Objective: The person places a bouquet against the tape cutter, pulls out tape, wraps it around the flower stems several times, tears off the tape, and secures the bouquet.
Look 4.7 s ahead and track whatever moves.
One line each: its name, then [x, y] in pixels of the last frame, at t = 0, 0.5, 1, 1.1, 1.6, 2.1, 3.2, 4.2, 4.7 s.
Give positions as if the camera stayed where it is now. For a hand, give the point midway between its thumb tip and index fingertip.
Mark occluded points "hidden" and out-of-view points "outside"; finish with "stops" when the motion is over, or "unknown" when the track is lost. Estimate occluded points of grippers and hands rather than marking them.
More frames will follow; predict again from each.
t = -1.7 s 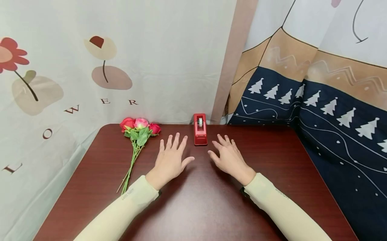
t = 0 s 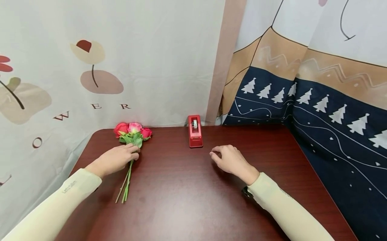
bouquet of red and pink roses: [133, 142] [143, 145] [156, 150] [158, 151] [162, 156] [163, 158] [168, 159] stops
left hand: [126, 159] [148, 160] [172, 158] [175, 157] [180, 156] [182, 157] [185, 138] [187, 140] [186, 141]
right hand: [206, 153] [203, 155] [201, 157] [201, 158] [202, 160] [202, 157] [195, 136] [192, 135] [191, 133]

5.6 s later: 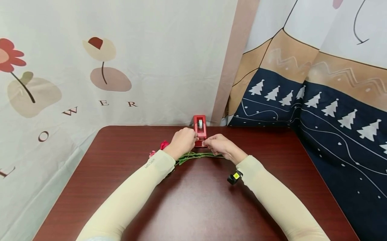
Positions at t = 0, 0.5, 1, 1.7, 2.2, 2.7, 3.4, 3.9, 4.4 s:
left hand: [191, 140] [191, 140] [192, 140] [191, 141] [194, 154] [191, 158] stops
right hand: [198, 147] [199, 154] [199, 155] [199, 159] [199, 158] [198, 157] [200, 159] [200, 155] [197, 157]

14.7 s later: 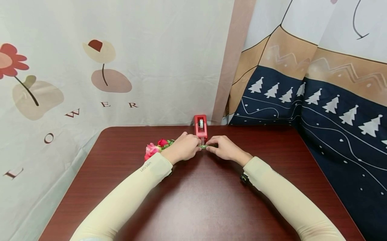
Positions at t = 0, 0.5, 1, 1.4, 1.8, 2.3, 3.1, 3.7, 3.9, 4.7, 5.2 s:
right hand: [201, 148] [200, 148] [201, 151] [201, 153] [202, 156] [201, 155] [200, 153] stops

